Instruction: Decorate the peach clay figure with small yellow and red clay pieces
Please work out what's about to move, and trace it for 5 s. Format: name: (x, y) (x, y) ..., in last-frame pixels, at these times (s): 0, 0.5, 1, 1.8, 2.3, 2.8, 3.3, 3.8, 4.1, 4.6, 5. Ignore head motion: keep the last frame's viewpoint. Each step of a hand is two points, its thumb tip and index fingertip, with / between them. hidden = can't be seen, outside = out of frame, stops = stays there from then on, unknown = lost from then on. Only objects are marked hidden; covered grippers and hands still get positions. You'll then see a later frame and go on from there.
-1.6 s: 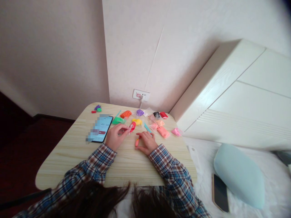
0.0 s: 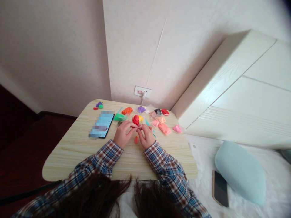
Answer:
bag of red clay: (136, 121) (141, 124) (141, 123) (140, 122) (141, 122) (141, 122) (138, 121) (139, 122) (141, 122) (139, 121) (137, 120)
right hand: (138, 130)/(136, 131) (139, 130)/(137, 133) (138, 131)/(136, 134) (137, 128)/(136, 131) (138, 128)/(136, 131) (139, 129)/(137, 132) (134, 128)/(137, 132) (136, 130)/(136, 133) (136, 129)/(136, 135) (136, 128)/(136, 134) (132, 126)/(135, 132)

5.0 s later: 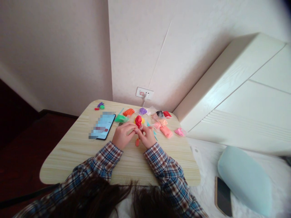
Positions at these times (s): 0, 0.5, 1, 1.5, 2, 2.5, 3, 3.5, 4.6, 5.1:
bag of red clay: (139, 122) (138, 121) (136, 120) (138, 119) (134, 129) (130, 130) (129, 130) (128, 130) (137, 134) (131, 137)
thin teal sculpting tool: (156, 137) (156, 137) (156, 137) (156, 137) (156, 137) (156, 137) (156, 137) (151, 136) (144, 132) (143, 134)
left hand: (137, 129)/(139, 130) (132, 126)/(134, 127) (134, 126)/(135, 128) (133, 124)/(135, 121) (137, 136)/(141, 124) (134, 132)/(132, 130) (137, 133)/(133, 128) (132, 133)/(130, 123) (141, 139)/(140, 127) (136, 141)/(139, 132)
right hand: (134, 128)/(136, 134) (134, 125)/(134, 134) (136, 127)/(135, 135) (139, 128)/(143, 135) (139, 131)/(142, 140) (150, 125)/(149, 131) (151, 132)/(152, 133) (153, 138)/(152, 139) (150, 135)/(147, 138) (156, 140)/(147, 140)

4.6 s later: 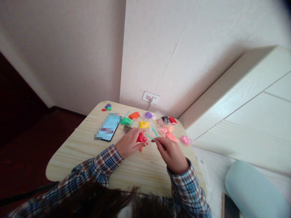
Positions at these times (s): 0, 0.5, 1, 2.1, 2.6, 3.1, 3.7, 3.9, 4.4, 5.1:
bag of red clay: (142, 139) (139, 142) (140, 141) (141, 143) (146, 146) (143, 147) (137, 135) (139, 135) (141, 144) (141, 144)
thin teal sculpting tool: (152, 138) (156, 143) (155, 145) (150, 148) (152, 154) (151, 157) (158, 142) (157, 140) (150, 138) (149, 138)
tiny red clay piece: hidden hidden hidden hidden hidden (140, 152) (152, 136) (151, 133) (145, 131) (144, 137)
left hand: (146, 144)/(146, 132) (143, 147)/(147, 137) (143, 144)/(146, 140) (140, 145)/(145, 146) (144, 150)/(149, 151) (142, 150)/(149, 150) (140, 135)/(141, 132) (137, 134)/(140, 131) (145, 134)/(144, 134) (144, 136)/(141, 135)
right hand: (157, 141)/(152, 143) (164, 148)/(155, 147) (161, 150)/(150, 148) (155, 150)/(146, 154) (156, 156)/(146, 160) (153, 155)/(150, 168) (161, 143)/(157, 150) (160, 140)/(156, 146) (153, 138)/(148, 144) (153, 140)/(151, 140)

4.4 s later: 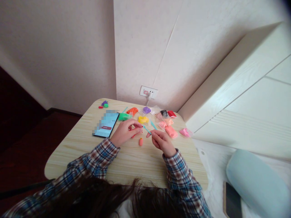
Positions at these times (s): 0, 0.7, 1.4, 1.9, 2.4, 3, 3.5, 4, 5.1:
thin teal sculpting tool: (148, 131) (148, 132) (156, 138) stops
tiny red clay piece: (143, 126) (142, 131) (144, 135) (144, 136) (144, 136) (150, 132) hidden hidden hidden
left hand: (143, 129)/(142, 128) (142, 130)/(139, 130) (145, 136)/(142, 140) (145, 137)/(142, 141) (146, 136)/(143, 141) (144, 135)/(142, 137) (143, 132)/(140, 132) (136, 125)/(136, 126) (143, 125)/(143, 127)
right hand: (151, 132)/(147, 138) (153, 135)/(151, 135) (145, 136)/(144, 135) (145, 136)/(144, 137) (145, 137)/(145, 137) (152, 132)/(151, 133) (159, 128)/(157, 131) (159, 128)/(157, 131) (155, 129)/(154, 132)

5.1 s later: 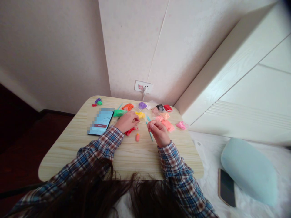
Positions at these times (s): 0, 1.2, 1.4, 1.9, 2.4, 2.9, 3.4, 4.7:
peach clay figure: (137, 137) (137, 137) (137, 137) (137, 137) (142, 128) (148, 132) (151, 137) (153, 140)
left hand: (139, 121)/(139, 123) (142, 130)/(143, 131) (143, 130)/(144, 130) (138, 144)/(139, 133) (144, 136)/(142, 124) (152, 144)/(150, 128) (156, 150)/(154, 132) (159, 155)/(157, 136)
right hand: (150, 123)/(149, 127) (157, 121)/(155, 125) (156, 122)/(155, 125) (155, 124)/(155, 125) (157, 125)/(156, 124) (156, 133)/(158, 133) (155, 135)/(153, 132) (164, 140)/(154, 135)

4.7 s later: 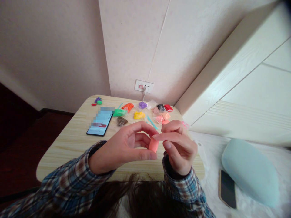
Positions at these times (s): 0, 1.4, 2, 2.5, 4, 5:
peach clay figure: (154, 144) (154, 142) (154, 143) (153, 143) (143, 129) (147, 139)
tiny red clay piece: hidden (157, 138) (157, 138) (156, 139) (146, 125) (150, 133)
left hand: (160, 157)/(158, 137) (159, 153)/(159, 135) (159, 155)/(158, 136) (160, 155)/(159, 136) (146, 137)/(145, 123) (151, 150)/(151, 130)
right hand: (165, 142)/(155, 137) (174, 147)/(161, 142) (171, 148)/(162, 142) (170, 148)/(160, 140) (155, 131)/(154, 132) (182, 138)/(172, 134)

